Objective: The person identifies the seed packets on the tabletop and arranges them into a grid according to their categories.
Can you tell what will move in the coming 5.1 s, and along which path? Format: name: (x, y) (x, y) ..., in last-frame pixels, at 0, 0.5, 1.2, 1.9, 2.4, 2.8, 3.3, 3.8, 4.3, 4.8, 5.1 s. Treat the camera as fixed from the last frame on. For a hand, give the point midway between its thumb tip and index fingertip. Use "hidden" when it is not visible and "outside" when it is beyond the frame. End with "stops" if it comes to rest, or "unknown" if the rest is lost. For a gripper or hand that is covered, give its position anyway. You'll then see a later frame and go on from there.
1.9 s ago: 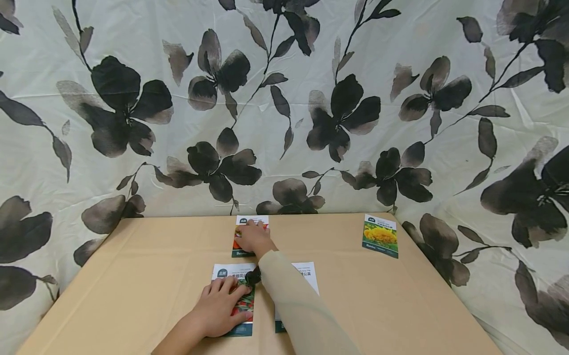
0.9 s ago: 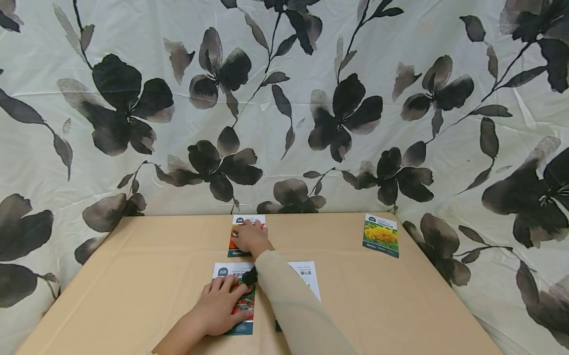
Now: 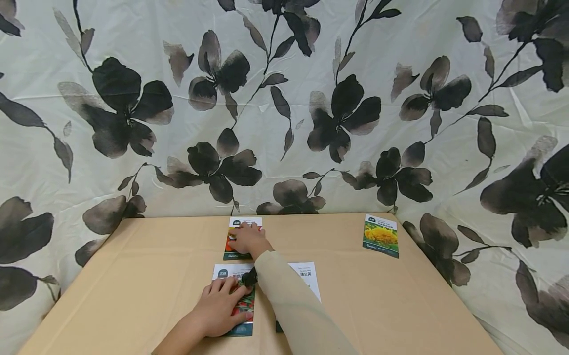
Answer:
right hand: (224, 239) (223, 239) (221, 237) (220, 237) (220, 237) (220, 237) (220, 238) (222, 235) (230, 229) (248, 226) (265, 225)

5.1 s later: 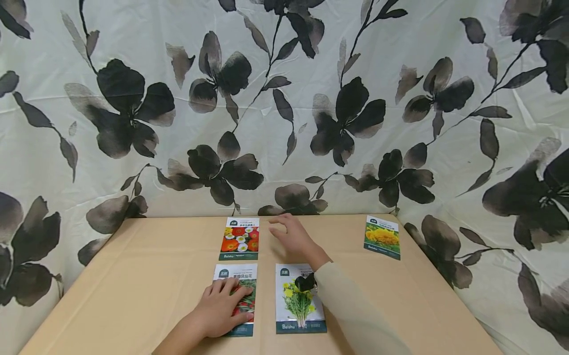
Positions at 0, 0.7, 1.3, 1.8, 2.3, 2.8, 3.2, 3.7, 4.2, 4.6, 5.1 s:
right hand: (267, 227) (304, 232) (328, 240) (351, 237) (368, 234) (373, 235) (374, 235) (375, 236) (373, 237) stops

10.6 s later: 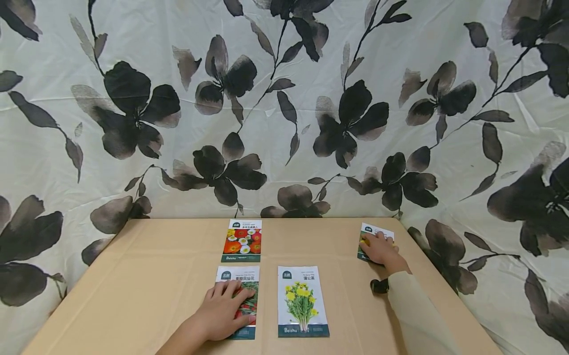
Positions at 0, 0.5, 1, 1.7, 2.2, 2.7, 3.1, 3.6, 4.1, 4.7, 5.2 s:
seed packet with yellow marigolds on green: (376, 245) (373, 244) (371, 246) (367, 246) (365, 246) (361, 247) (359, 247) (359, 247) (360, 247) (355, 247) (351, 247)
right hand: (361, 241) (358, 242) (356, 244) (352, 245) (349, 245) (345, 245) (344, 246) (343, 246) (343, 246) (339, 247) (335, 247)

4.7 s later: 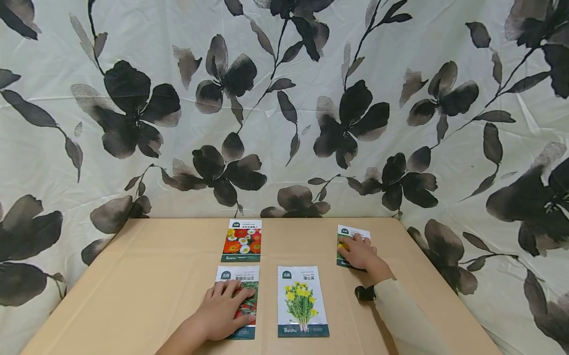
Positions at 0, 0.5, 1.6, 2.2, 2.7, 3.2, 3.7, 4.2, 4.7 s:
seed packet with yellow marigolds on green: (354, 247) (350, 246) (343, 247) (338, 246) (336, 255) (337, 257) (337, 257) (333, 256) (332, 256)
left hand: (252, 309) (253, 309) (252, 311) (252, 310) (243, 320) (247, 328) unknown
right hand: (338, 246) (334, 246) (326, 246) (321, 245) (318, 253) (320, 256) (320, 256) (316, 255) (314, 254)

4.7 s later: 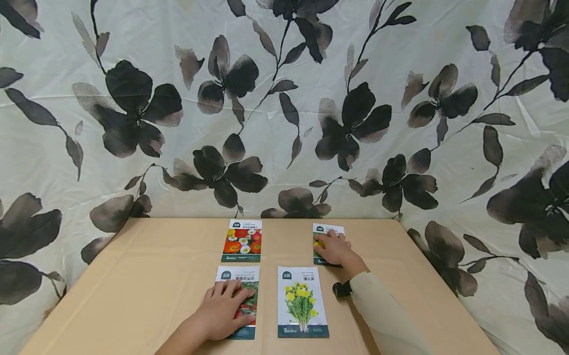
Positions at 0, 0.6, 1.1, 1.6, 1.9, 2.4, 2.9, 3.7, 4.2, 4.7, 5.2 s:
seed packet with yellow marigolds on green: (330, 245) (324, 243) (321, 242) (319, 242) (317, 241) (315, 240) (312, 240) (305, 240) stops
right hand: (313, 244) (307, 242) (305, 242) (302, 241) (300, 240) (298, 240) (295, 239) (289, 239) (286, 239) stops

